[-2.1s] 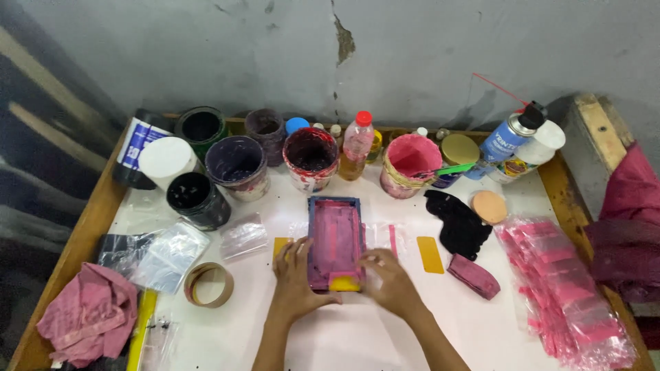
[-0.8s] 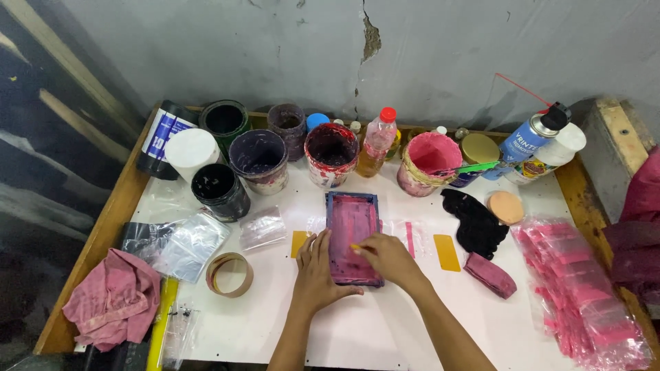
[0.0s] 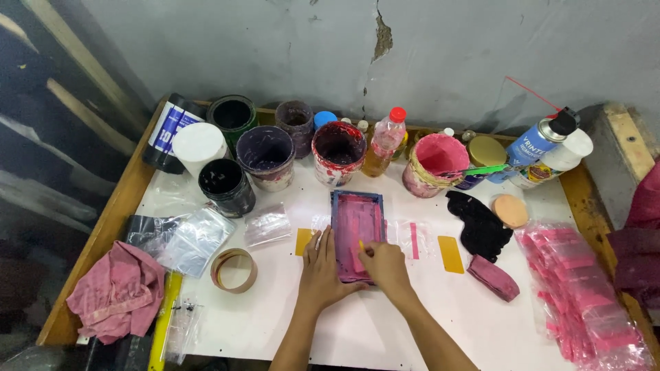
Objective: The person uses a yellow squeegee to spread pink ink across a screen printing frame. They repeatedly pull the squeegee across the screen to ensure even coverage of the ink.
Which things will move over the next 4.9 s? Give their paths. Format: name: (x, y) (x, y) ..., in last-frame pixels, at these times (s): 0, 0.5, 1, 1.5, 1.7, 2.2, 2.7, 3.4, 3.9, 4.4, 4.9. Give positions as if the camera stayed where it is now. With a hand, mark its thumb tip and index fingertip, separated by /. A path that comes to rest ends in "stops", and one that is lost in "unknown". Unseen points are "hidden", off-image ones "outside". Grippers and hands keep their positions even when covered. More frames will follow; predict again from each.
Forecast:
yellow squeegee: (361, 253) (358, 229) (355, 220) (363, 205) (360, 207) (362, 202) (354, 203) (358, 198) (354, 213) (354, 230) (352, 240)
right hand: (359, 250)/(362, 255) (355, 232)/(364, 238) (358, 224)/(359, 237) (363, 212)/(368, 223) (361, 212)/(366, 224) (360, 209)/(369, 213) (353, 202)/(361, 213) (356, 197)/(361, 211) (354, 211)/(362, 226) (354, 231)/(362, 242) (351, 241)/(360, 252)

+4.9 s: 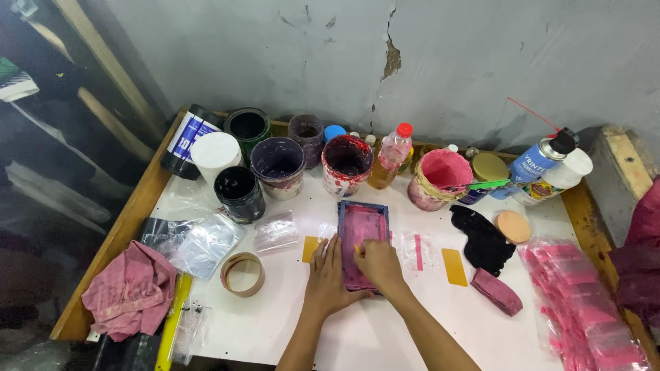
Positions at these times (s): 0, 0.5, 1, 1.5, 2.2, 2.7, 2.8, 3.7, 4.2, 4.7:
yellow squeegee: (358, 249) (360, 211) (360, 224) (360, 256) (367, 221) (367, 225) (367, 235) (365, 270) (360, 212) (355, 232)
right hand: (357, 250)/(365, 261) (356, 215)/(363, 218) (360, 227)/(357, 222) (367, 264)/(358, 257) (367, 226)/(365, 221) (370, 230)/(363, 225) (372, 241)/(365, 234) (360, 272)/(361, 269) (357, 213)/(359, 222) (359, 235)/(354, 230)

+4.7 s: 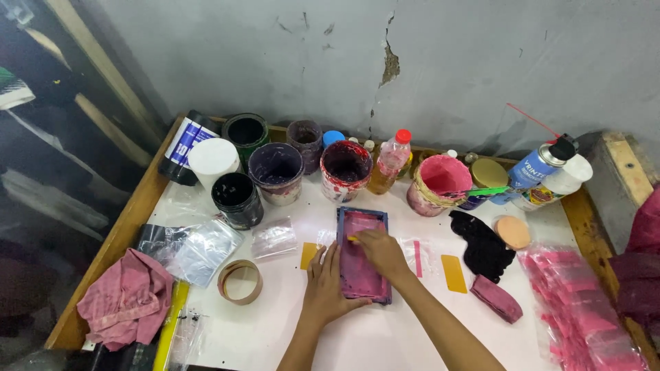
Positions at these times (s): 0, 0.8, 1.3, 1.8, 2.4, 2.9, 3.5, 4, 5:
yellow squeegee: (354, 238) (358, 227) (352, 224) (351, 223) (351, 264) (352, 287) (362, 221) (366, 261) (366, 221)
right hand: (357, 241)/(352, 236) (359, 231)/(355, 223) (361, 231)/(348, 223) (355, 230)/(347, 222) (359, 272)/(351, 262) (357, 295)/(351, 286) (364, 228)/(357, 223) (369, 271)/(362, 262) (368, 227)/(363, 224)

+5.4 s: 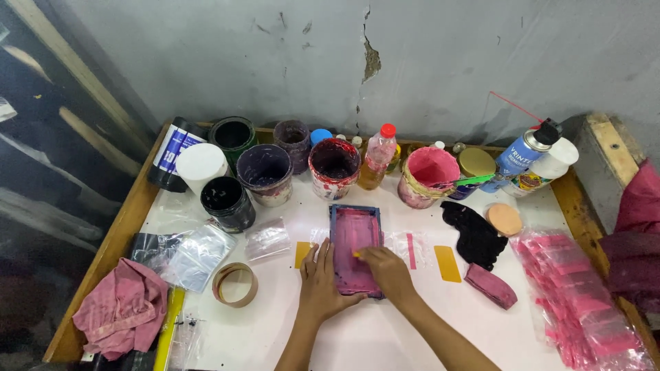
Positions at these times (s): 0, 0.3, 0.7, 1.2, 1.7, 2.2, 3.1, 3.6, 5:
yellow squeegee: (359, 254) (359, 277) (355, 281) (361, 254) (348, 255) (350, 240) (354, 218) (349, 220) (344, 215)
right hand: (367, 264)/(357, 253) (367, 290)/(356, 275) (358, 286)/(354, 288) (357, 248)/(359, 256) (346, 252)/(355, 267) (348, 238)/(358, 255) (355, 219)/(360, 236) (352, 225)/(344, 219) (347, 217)/(340, 213)

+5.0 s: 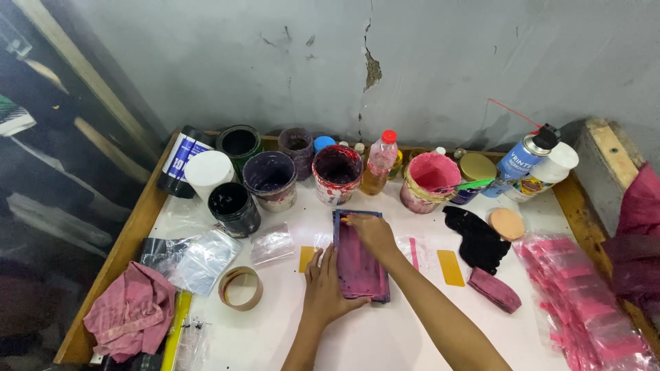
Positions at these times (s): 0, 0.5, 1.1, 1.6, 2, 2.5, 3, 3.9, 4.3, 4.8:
yellow squeegee: (348, 220) (351, 262) (360, 232) (362, 243) (363, 275) (364, 293) (368, 292) stops
left hand: (372, 300)/(334, 249) (370, 299)/(335, 248) (371, 301)/(335, 249) (371, 299)/(334, 248) (371, 299)/(336, 248) (370, 299)/(338, 249) (370, 302)/(336, 250) (346, 261)/(330, 262) (342, 261)/(331, 267) (340, 259)/(332, 263)
right hand: (350, 222)/(344, 218) (358, 268)/(347, 261) (363, 236)/(354, 235) (367, 251)/(360, 243) (374, 283)/(362, 274) (370, 300)/(363, 292) (373, 290)/(365, 291) (427, 264)/(427, 252) (434, 262)/(440, 246) (434, 263)/(439, 248)

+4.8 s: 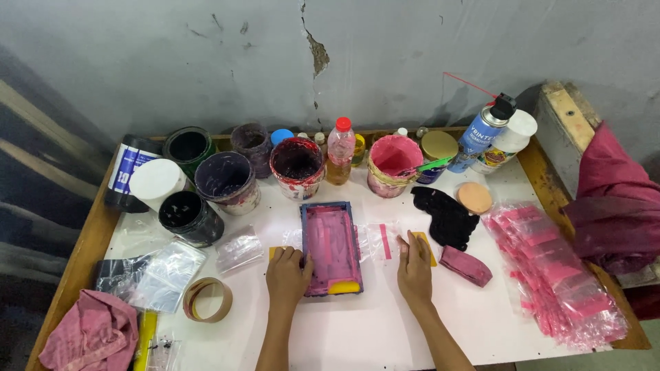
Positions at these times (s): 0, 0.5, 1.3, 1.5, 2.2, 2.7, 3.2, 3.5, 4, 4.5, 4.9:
blue screen printing frame with pink ink: (330, 249) (330, 248) (330, 247) (330, 247) (293, 254) (298, 253) stops
left hand: (309, 256)/(302, 261) (307, 256)/(301, 261) (306, 256)/(301, 260) (306, 256)/(301, 260) (268, 265)/(263, 267) (274, 261)/(269, 264) (275, 261)/(269, 263) (275, 260)/(269, 263) (275, 274)/(266, 260) stops
right hand: (403, 248)/(407, 232) (403, 248)/(406, 233) (404, 247)/(406, 232) (403, 247)/(406, 232) (403, 248)/(405, 232) (403, 249)/(405, 234) (402, 248)/(405, 234) (403, 248)/(404, 234) (371, 266)/(376, 246) (433, 215)/(440, 215) (441, 229)/(439, 229)

